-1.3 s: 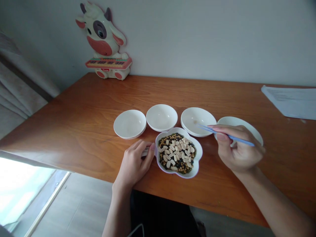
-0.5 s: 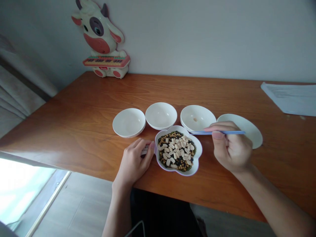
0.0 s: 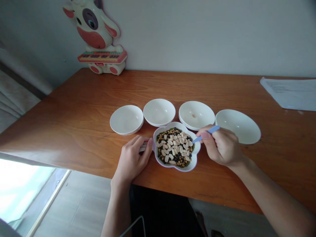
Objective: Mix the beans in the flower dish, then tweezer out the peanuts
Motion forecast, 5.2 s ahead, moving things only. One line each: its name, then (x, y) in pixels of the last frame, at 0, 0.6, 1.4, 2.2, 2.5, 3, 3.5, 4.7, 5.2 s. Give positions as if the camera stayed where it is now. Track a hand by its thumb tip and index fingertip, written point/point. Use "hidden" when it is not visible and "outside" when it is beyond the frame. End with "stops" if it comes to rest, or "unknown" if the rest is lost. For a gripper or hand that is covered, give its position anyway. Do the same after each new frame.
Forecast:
blue plastic tweezers: (205, 134) (205, 136) (202, 136) (200, 138) (199, 138) (199, 138) (196, 138) (201, 136) (201, 134)
right hand: (201, 133)/(199, 139) (200, 136)/(197, 140) (198, 136)/(196, 140) (196, 138)/(195, 142) (195, 138)/(194, 142) (194, 139)/(194, 143) (191, 139)/(192, 144) (197, 136)/(195, 140) (197, 134)/(196, 139)

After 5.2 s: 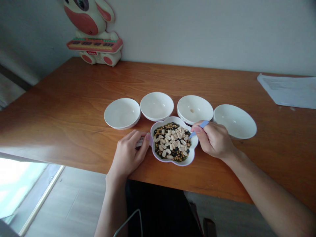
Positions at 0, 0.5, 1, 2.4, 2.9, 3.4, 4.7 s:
blue plastic tweezers: (199, 129) (208, 125) (224, 120) (229, 116) (229, 119) (227, 117) (225, 121)
pale peanut half: hidden (188, 135) (194, 130) (197, 120) (189, 114) stops
right hand: (195, 129)/(194, 134) (206, 123)/(198, 124) (223, 118)/(210, 120) (226, 115)/(214, 116) (225, 117)/(212, 118) (224, 116)/(211, 116) (220, 119)/(208, 122)

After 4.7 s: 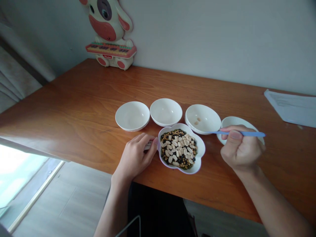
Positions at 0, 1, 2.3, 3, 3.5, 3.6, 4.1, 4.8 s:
blue plastic tweezers: (235, 133) (213, 140) (213, 139) (206, 140) (208, 141) (207, 142) (203, 142) (214, 142)
right hand: (230, 131)/(217, 133) (208, 138)/(204, 140) (209, 137)/(203, 139) (203, 139)/(200, 142) (205, 140)/(200, 143) (205, 140)/(201, 144) (200, 142)/(198, 144) (210, 140)/(205, 141)

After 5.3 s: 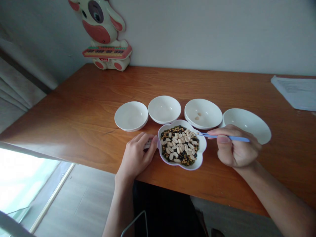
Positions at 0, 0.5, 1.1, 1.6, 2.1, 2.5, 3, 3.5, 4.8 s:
blue plastic tweezers: (223, 137) (213, 127) (206, 118) (216, 138) (212, 137) (210, 136) (227, 132) (240, 125) (219, 137)
small peanut piece: (197, 134) (186, 123) (162, 119) stops
pale peanut half: hidden hidden hidden hidden hidden hidden (197, 127) (204, 117) hidden
right hand: (216, 134)/(208, 135) (206, 126)/(198, 125) (202, 119)/(194, 115) (210, 137)/(205, 135) (208, 136)/(204, 137) (205, 134)/(200, 133) (221, 131)/(214, 126) (236, 124)/(226, 118) (214, 135)/(209, 136)

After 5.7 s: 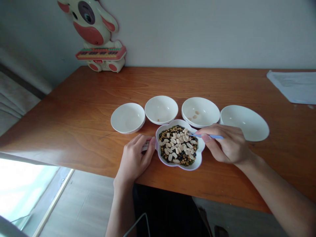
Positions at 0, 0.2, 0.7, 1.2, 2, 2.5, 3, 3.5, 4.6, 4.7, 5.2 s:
blue plastic tweezers: (206, 136) (207, 134) (233, 128) (239, 123) (210, 137) (205, 134) (209, 135) (206, 136) (213, 135) (213, 135) (216, 135)
right hand: (203, 135)/(198, 136) (203, 133)/(198, 133) (226, 127)/(218, 120) (233, 123)/(225, 117) (207, 136)/(201, 137) (204, 133)/(199, 134) (208, 132)/(201, 134) (204, 134)/(199, 139) (208, 131)/(206, 138) (208, 131)/(204, 136) (211, 131)/(203, 132)

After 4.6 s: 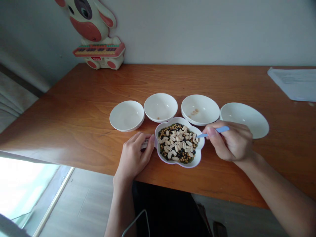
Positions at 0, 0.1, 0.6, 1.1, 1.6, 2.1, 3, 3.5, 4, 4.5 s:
blue plastic tweezers: (213, 132) (212, 132) (215, 132) (211, 130) (213, 131) (212, 131) (241, 120) (213, 118) (208, 121) (220, 120)
right hand: (207, 129)/(205, 135) (207, 129)/(204, 134) (211, 128)/(203, 129) (208, 126)/(200, 125) (209, 128)/(200, 127) (208, 127)/(199, 127) (235, 119)/(227, 110) (209, 122)/(211, 119) (207, 125)/(209, 122) (213, 124)/(220, 115)

